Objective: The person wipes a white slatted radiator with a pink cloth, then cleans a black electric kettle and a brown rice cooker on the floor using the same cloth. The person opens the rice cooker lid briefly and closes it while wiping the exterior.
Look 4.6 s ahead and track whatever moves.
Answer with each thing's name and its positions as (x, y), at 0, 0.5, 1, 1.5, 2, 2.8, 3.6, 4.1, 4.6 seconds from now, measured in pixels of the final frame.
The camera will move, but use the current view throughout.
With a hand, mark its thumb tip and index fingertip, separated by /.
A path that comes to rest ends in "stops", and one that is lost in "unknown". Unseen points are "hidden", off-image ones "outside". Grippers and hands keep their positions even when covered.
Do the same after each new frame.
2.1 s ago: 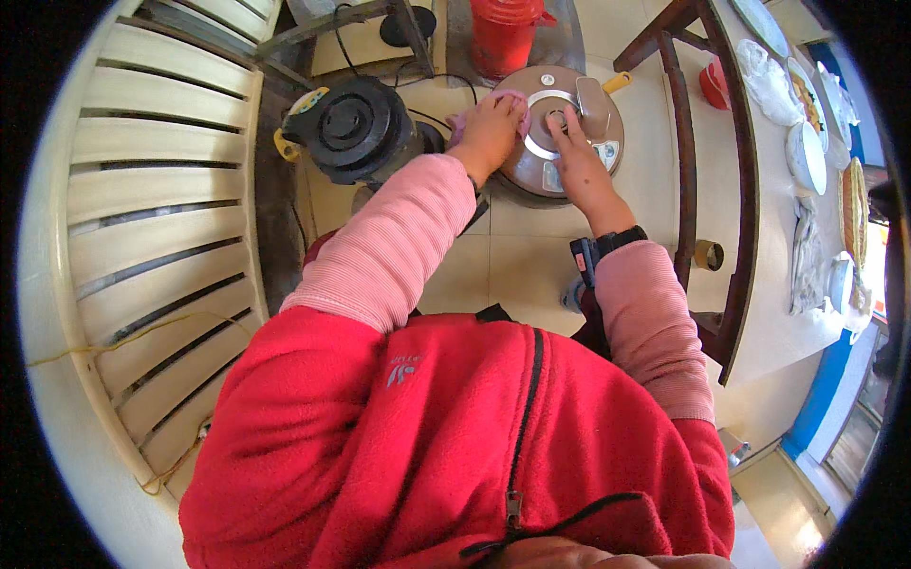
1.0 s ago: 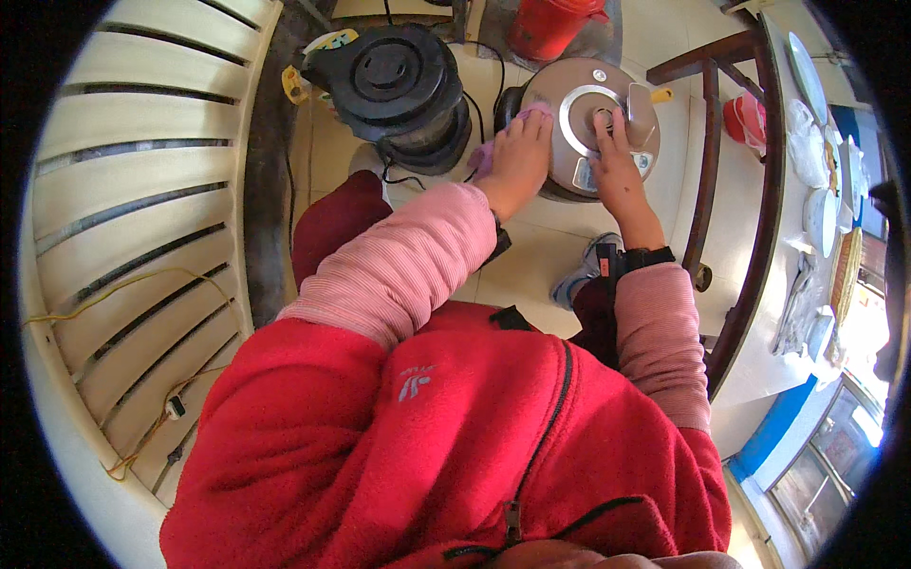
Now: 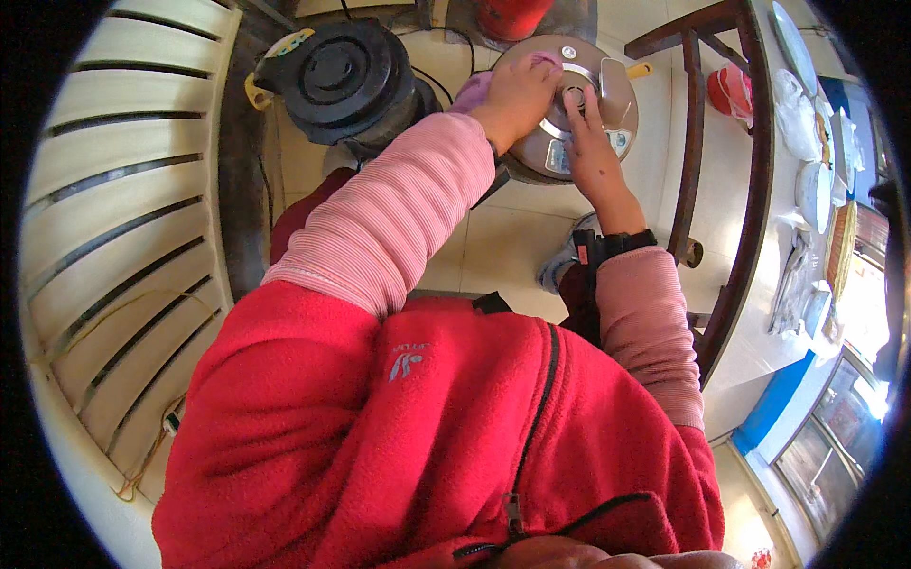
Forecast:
pink cloth: (484, 87) (504, 184) (606, 155) (590, 149) (580, 146) (577, 189) (518, 208) (583, 164) (549, 241)
left hand: (544, 96)/(558, 73) (520, 155)/(531, 139) (506, 161)/(526, 133) (507, 159)/(526, 134) (509, 159)/(528, 135) (508, 160)/(530, 135) (508, 160)/(533, 133) (505, 164)/(534, 138) (505, 149)/(524, 135)
right hand: (576, 143)/(568, 94) (554, 163)/(559, 120) (605, 152)/(613, 130) (589, 158)/(586, 138) (581, 146)/(579, 126) (615, 152)/(621, 144) (523, 203)/(534, 179) (603, 149)/(608, 132) (557, 222)/(551, 206)

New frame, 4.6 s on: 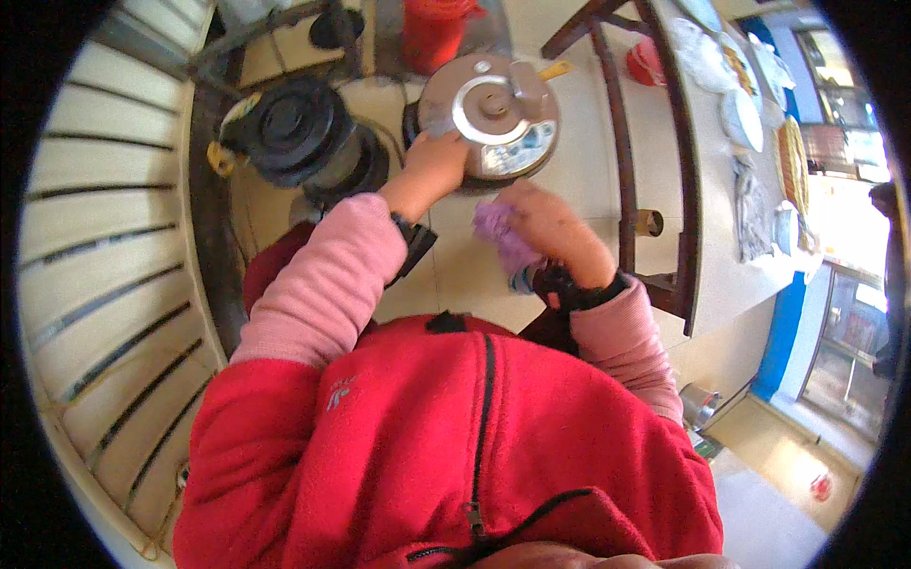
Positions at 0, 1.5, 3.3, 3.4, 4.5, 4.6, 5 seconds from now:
pink cloth: (504, 236) (487, 236) hidden hidden (607, 144) (603, 145) (517, 162)
left hand: (447, 167)/(461, 151) (469, 80)/(479, 59) (514, 109)/(527, 90) (514, 110)/(530, 90) (509, 152)/(524, 112) (497, 157)/(508, 120) (462, 133)/(467, 90)
right hand: (507, 217)/(497, 205) (499, 233)/(500, 224) (500, 250)/(500, 246) (501, 249)/(502, 245) (632, 129)/(632, 124) (628, 130)/(626, 125) (522, 169)/(522, 161)

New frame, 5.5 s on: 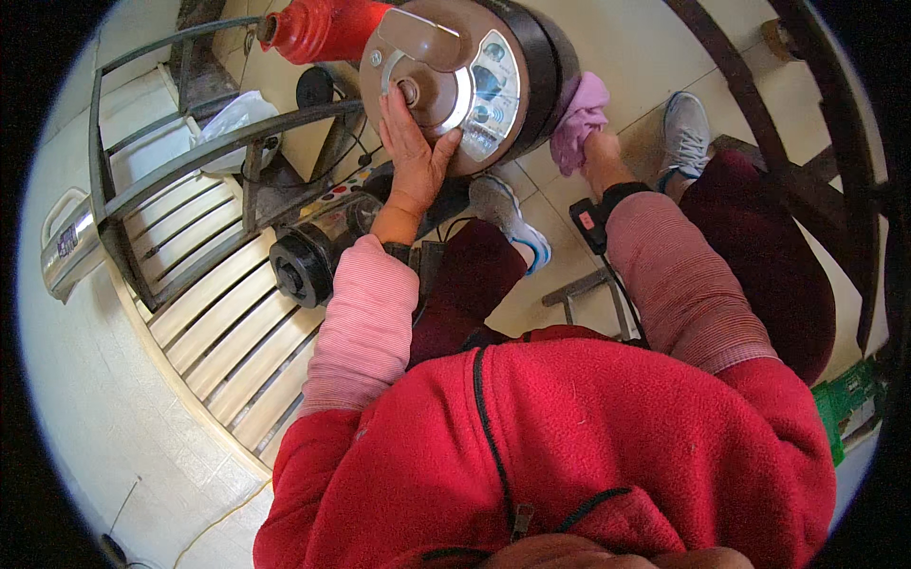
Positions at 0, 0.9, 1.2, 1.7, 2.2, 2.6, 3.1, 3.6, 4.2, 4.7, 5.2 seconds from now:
pink cloth: (578, 119) (565, 135) (557, 36) (589, 67) (536, 13) outside (454, 11) outside (570, 53) (580, 65) (581, 62)
left hand: (459, 135)/(396, 89) (462, 139)/(392, 93) (461, 141)/(393, 95) (460, 140)/(391, 95) (445, 114)/(394, 74) (458, 93)/(418, 53) (454, 90)/(417, 50) (453, 86)/(420, 46) (448, 87)/(415, 47) stops
right hand: (597, 110)/(589, 104) (571, 117)/(572, 115) (568, 29)/(561, 22) (582, 63)/(576, 60) (548, 25)/(548, 27) outside (460, 23)/(470, 19) (477, 27)/(468, 15) (577, 63)/(579, 51) (575, 48)/(564, 52) (577, 56)/(570, 53)

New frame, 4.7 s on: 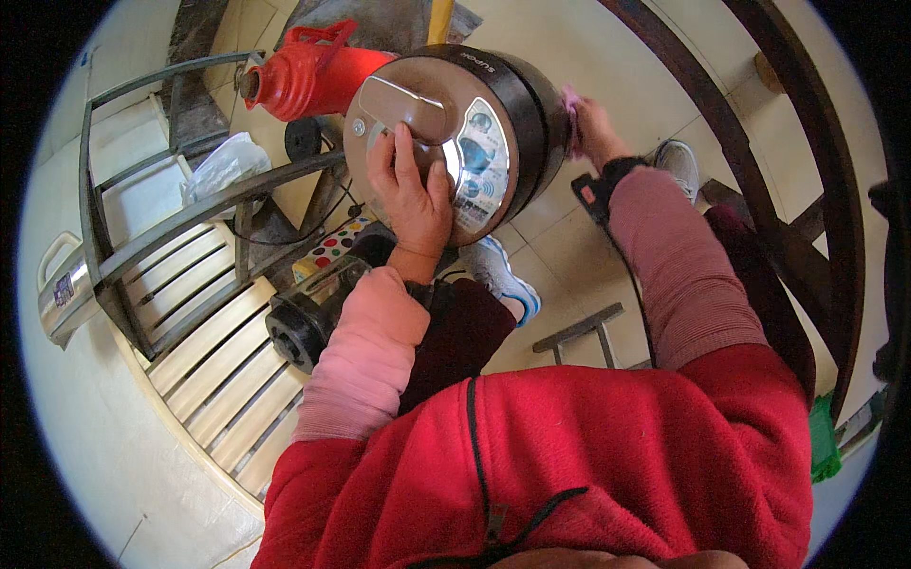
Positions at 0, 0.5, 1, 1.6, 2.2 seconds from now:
pink cloth: (571, 118) (572, 116) (543, 55) (559, 85) hidden
left hand: (436, 164)/(400, 127) (436, 164)/(404, 125) (442, 160)/(411, 121) (439, 154)/(412, 116) (441, 170)/(430, 126)
right hand: (567, 101)/(555, 105) (568, 111)/(561, 106) (536, 41)/(537, 46) (520, 58)/(511, 56) (556, 87)/(565, 95)

